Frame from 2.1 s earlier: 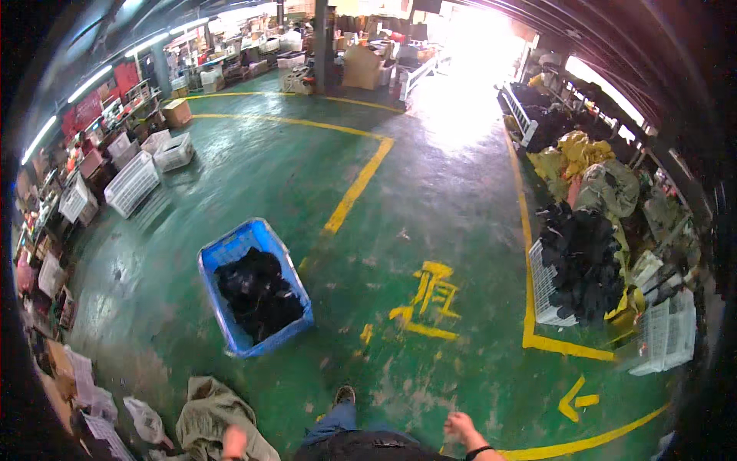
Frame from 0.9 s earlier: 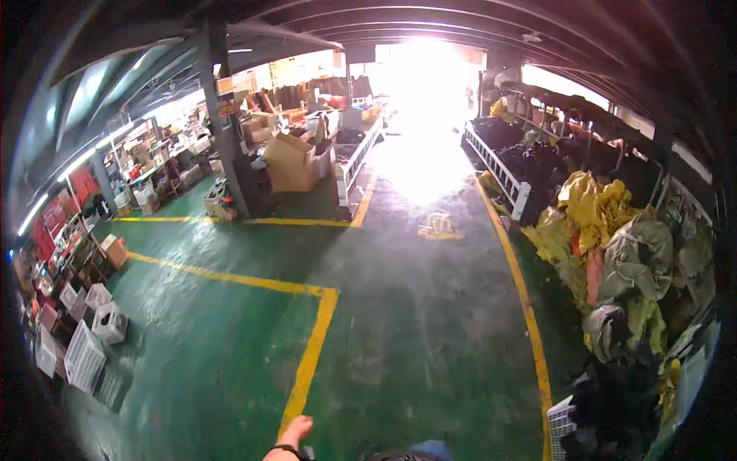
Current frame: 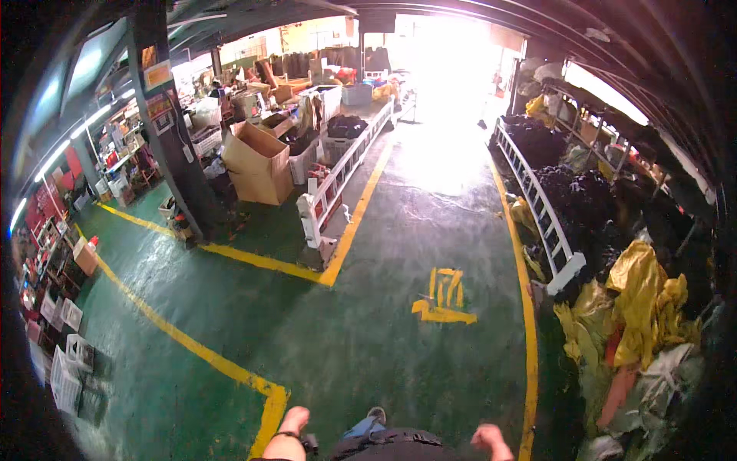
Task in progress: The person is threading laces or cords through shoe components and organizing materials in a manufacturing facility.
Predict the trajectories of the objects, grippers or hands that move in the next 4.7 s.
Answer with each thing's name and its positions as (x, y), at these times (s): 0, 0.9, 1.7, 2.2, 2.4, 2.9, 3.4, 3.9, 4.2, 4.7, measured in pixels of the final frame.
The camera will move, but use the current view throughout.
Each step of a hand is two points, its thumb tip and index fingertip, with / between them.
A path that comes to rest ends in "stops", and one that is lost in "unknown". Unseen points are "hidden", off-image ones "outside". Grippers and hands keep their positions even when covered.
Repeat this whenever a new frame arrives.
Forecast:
left hand: (311, 417)/(314, 419) (364, 265)/(363, 268) (404, 175)/(402, 178) (403, 152)/(402, 155) (406, 133)/(406, 135) (400, 129)/(400, 131) (401, 114)/(400, 116) (388, 115)/(388, 117) (385, 113)/(386, 114) (370, 99)/(369, 100)
right hand: (474, 432)/(474, 430) (492, 227)/(490, 226) (466, 169)/(467, 169) (453, 157)/(455, 157) (430, 143)/(432, 142) (449, 122)/(450, 123) (438, 125)/(439, 127) (432, 112)/(431, 112) (412, 100)/(411, 101) (392, 105)/(392, 106)

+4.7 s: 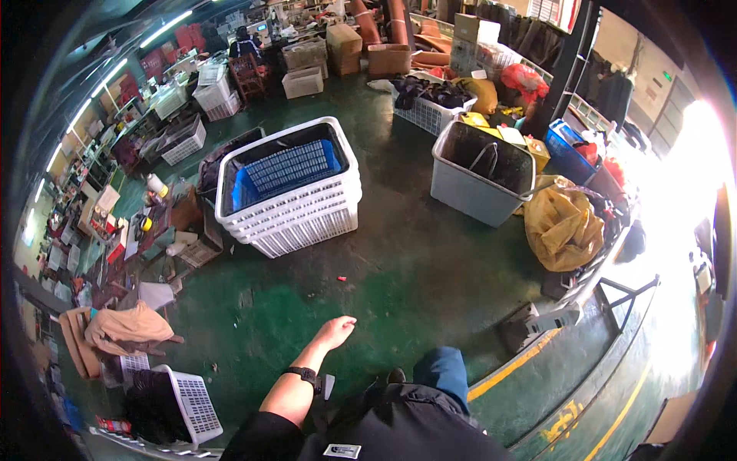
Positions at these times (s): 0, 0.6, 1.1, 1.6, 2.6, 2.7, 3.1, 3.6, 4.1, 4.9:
blue plastic basket with black fabric rim: (283, 171) (283, 171) (283, 171) (284, 182) (278, 171) (275, 159) (273, 149) (298, 128) (253, 141) outside
left hand: (352, 328)/(353, 323) (303, 322)/(304, 321) (300, 285)/(298, 287) (364, 308)/(362, 315) (386, 265)/(385, 271) (364, 253)/(365, 261) (277, 190)/(285, 194) (270, 172)/(277, 168) (279, 179)/(279, 174) outside
right hand: (439, 390)/(437, 390) (459, 254)/(462, 256) (357, 160)/(357, 162) (339, 171)/(339, 169) (337, 146)/(330, 148) (335, 140)/(326, 141) (307, 122)/(301, 119) (281, 105)/(269, 106) (287, 83)/(268, 87) unknown

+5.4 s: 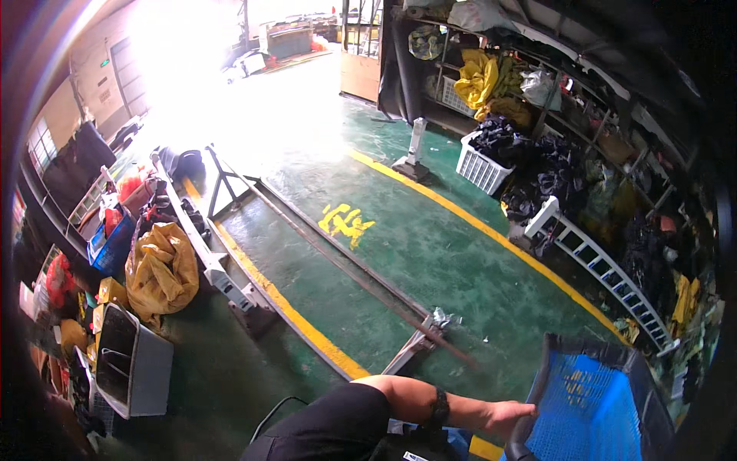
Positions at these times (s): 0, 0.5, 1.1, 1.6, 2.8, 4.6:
blue plastic basket with black fabric rim: (590, 403) (629, 367) (617, 404) (625, 414) (655, 434) hidden
left hand: (538, 411)/(538, 426) (583, 366)/(585, 377) (601, 309)/(596, 311) (609, 299)/(608, 300) (663, 356)/(664, 355) unknown
right hand: outside (640, 393)/(644, 385) (622, 423)/(622, 423) (631, 422)/(626, 431) (659, 433)/(656, 436) unknown

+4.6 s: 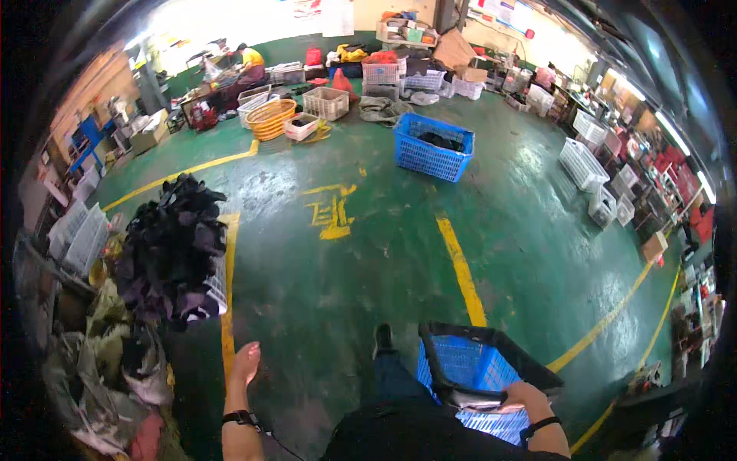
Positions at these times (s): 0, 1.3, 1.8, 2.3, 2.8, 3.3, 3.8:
blue plastic basket with black fabric rim: (481, 380) (338, 128) (358, 136) stops
left hand: (260, 354)/(258, 349) (222, 180)/(221, 188) (230, 159)/(231, 165) (245, 119)/(245, 122) (252, 116)/(252, 120) (254, 108)/(253, 113) (258, 109)/(257, 113)
right hand: (498, 414)/(502, 402) (351, 129)/(352, 128) (336, 121)/(337, 123) (328, 138)/(329, 140) (331, 109)/(331, 110) (324, 95)/(324, 96) (324, 93)/(324, 93)

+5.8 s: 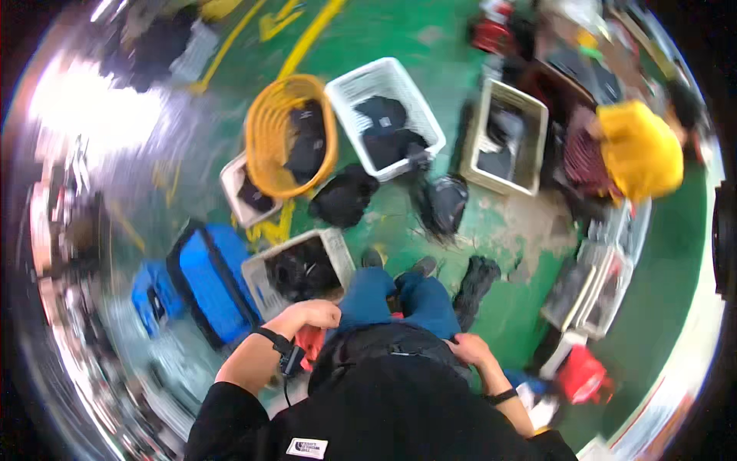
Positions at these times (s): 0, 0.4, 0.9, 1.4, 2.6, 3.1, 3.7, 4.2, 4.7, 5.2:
red plastic bag of black parts: (309, 342) (309, 342) (309, 342) (309, 342) (309, 342) (330, 354) (335, 339) (341, 347) (343, 352) (364, 366)
left hand: (339, 324)/(331, 322) (361, 360)/(358, 362) (347, 296)/(348, 296) (342, 304)/(330, 294) (338, 343)/(318, 344) (307, 351)/(306, 343) (356, 347)/(344, 343) (377, 362)/(368, 358) (379, 366)/(373, 361) (390, 382)/(388, 378)
right hand: (441, 344)/(455, 347) (469, 357)/(461, 353) (411, 248)/(412, 246) (420, 232)/(419, 229) (433, 222)/(432, 218) (343, 330)/(322, 320) (316, 327)/(314, 329) (329, 332)/(328, 334) (338, 329)/(335, 331) (349, 343)/(344, 344)

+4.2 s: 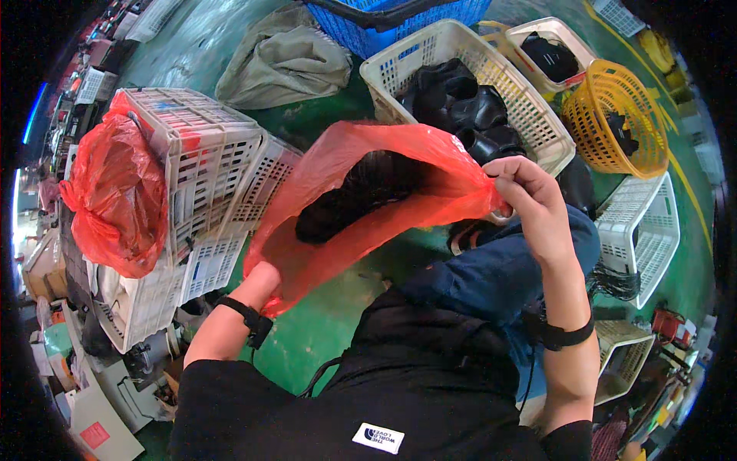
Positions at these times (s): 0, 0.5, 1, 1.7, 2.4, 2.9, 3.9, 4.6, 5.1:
blue plastic basket with black fabric rim: (391, 17) (391, 17) (391, 17) (391, 17) (391, 17) outside (471, 31) (508, 70) (508, 70)
red plastic bag of black parts: (363, 198) (361, 206) (314, 248) (305, 276) (305, 276) (305, 276) (305, 276) hidden hidden
beige crate of black shoe uppers: (464, 107) (464, 107) (464, 107) (465, 117) (372, 170) (384, 185) stops
stack of black shoe uppers: (578, 184) (578, 184) (578, 184) (578, 184) (578, 184) (578, 184) (578, 184) (569, 186) (561, 194)
left hand: (316, 263)/(319, 244) (318, 275)/(323, 260) (295, 311)/(300, 301) (435, 187)/(455, 169) (309, 220)/(308, 214) (367, 28)/(358, 15) (498, 107)/(474, 94) (558, 175)/(554, 135) (563, 195)/(549, 204)
right hand: (499, 179)/(487, 175) (500, 203)/(489, 194) (463, 238)/(451, 222) (594, 273)/(587, 261) (595, 296)/(591, 287) (590, 348)/(587, 341) (591, 351)/(590, 342) (596, 233)/(610, 231) (571, 203)/(554, 202)

